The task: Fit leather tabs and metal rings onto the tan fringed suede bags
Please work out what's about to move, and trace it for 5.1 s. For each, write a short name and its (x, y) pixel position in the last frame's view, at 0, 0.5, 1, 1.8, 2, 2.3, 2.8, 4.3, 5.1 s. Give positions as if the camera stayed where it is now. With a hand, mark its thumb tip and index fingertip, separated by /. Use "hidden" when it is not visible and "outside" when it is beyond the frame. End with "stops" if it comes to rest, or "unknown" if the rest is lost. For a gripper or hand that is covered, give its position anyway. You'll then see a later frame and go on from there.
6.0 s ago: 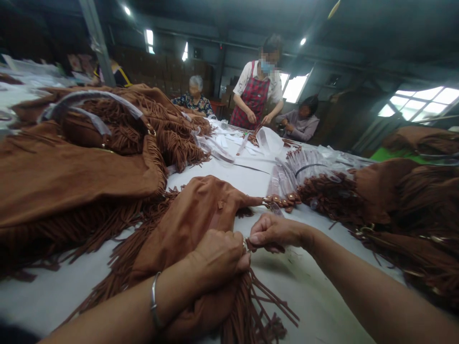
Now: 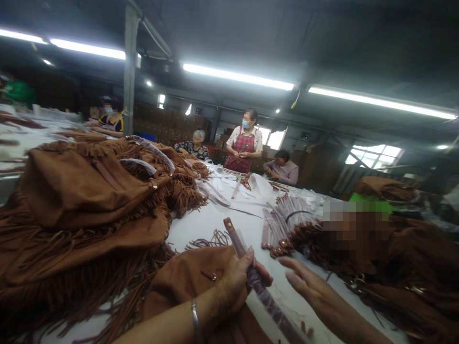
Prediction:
tan fringed suede bag: (192, 291) (192, 291) (213, 314) (241, 341) (246, 343) outside outside outside outside
plastic-wrapped brown leather strap: (264, 294) (302, 310) outside outside outside outside outside outside outside
left hand: (251, 246)/(258, 267) (263, 273)/(256, 274) (246, 250)/(236, 253) (278, 250)/(278, 264) (288, 257)/(284, 264) (257, 267)/(256, 261) (257, 284)/(248, 276) (263, 302)/(252, 289) (265, 296)/(252, 289)
right hand: (282, 267)/(273, 261) (262, 243)/(261, 259) (264, 275)/(264, 285) (278, 265)/(272, 278) (278, 265)/(273, 278) (290, 261)/(282, 271) (268, 266)/(263, 278) (262, 277)/(266, 290) (269, 284)/(272, 291)

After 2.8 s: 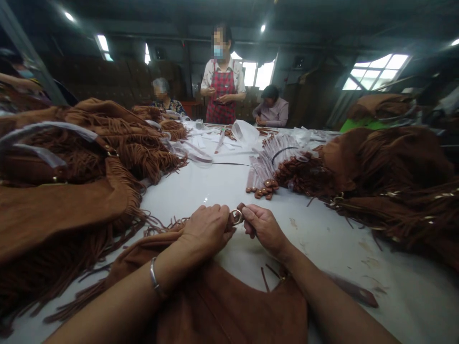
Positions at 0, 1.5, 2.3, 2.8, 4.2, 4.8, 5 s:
tan fringed suede bag: (204, 304) (201, 322) (207, 315) (206, 316) (205, 317) (204, 320) (203, 320)
plastic-wrapped brown leather strap: (323, 277) (296, 271) (299, 269) (297, 263) (307, 273) (312, 274) (312, 275)
left hand: (235, 226)/(226, 221) (239, 240)/(230, 230) (241, 234)/(229, 230) (246, 245)/(245, 228) (243, 248)/(237, 243) (244, 250)/(236, 246) (245, 252)/(236, 247)
right hand: (243, 207)/(240, 219) (236, 219)/(241, 229) (242, 224)/(248, 229) (257, 209)/(250, 229) (244, 223)/(252, 234) (242, 224)/(249, 235) (243, 226)/(250, 238)

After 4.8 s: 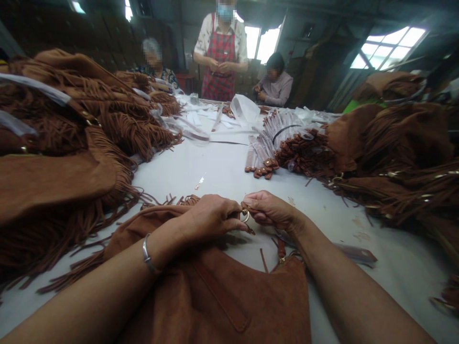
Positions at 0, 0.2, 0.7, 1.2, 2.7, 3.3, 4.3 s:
tan fringed suede bag: (204, 289) (204, 289) (204, 294) (205, 289) (206, 281) (216, 298) (206, 302)
plastic-wrapped brown leather strap: (316, 247) (315, 248) (309, 234) (311, 233) (284, 211) (274, 190) (248, 183)
left hand: (246, 226)/(237, 222) (247, 227)/(237, 223) (246, 229)/(242, 221) (244, 224)/(235, 217) (245, 179)/(239, 175) (289, 223)/(286, 221) (260, 200)/(260, 201)
right hand: (244, 200)/(251, 212) (245, 203)/(251, 214) (249, 211)/(253, 223) (248, 213)/(254, 225) (275, 192)/(273, 200) (266, 175)/(267, 180) (254, 239)/(237, 235)

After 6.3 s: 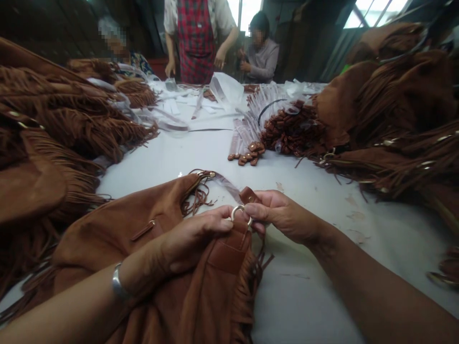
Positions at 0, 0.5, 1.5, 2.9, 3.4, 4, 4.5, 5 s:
tan fringed suede bag: (172, 277) (166, 297) (176, 292) (165, 297) (161, 303) (160, 312) outside (152, 339)
plastic-wrapped brown leather strap: (231, 189) (237, 189) (252, 198) (240, 201) (240, 201) (239, 203) (244, 211) (249, 211)
left hand: (235, 227)/(256, 219) (234, 210)/(258, 236) (249, 231)/(252, 250) (234, 219)/(237, 241) (233, 223)/(240, 245) (240, 241)/(244, 271) (254, 276)/(249, 320) (265, 297)/(254, 341)
right hand: (244, 208)/(247, 218) (252, 208)/(251, 217) (265, 247)/(265, 253) (244, 227)/(256, 238) (245, 233)/(253, 243) (245, 243)/(252, 254) (253, 271)/(257, 272) (258, 286)/(264, 282)

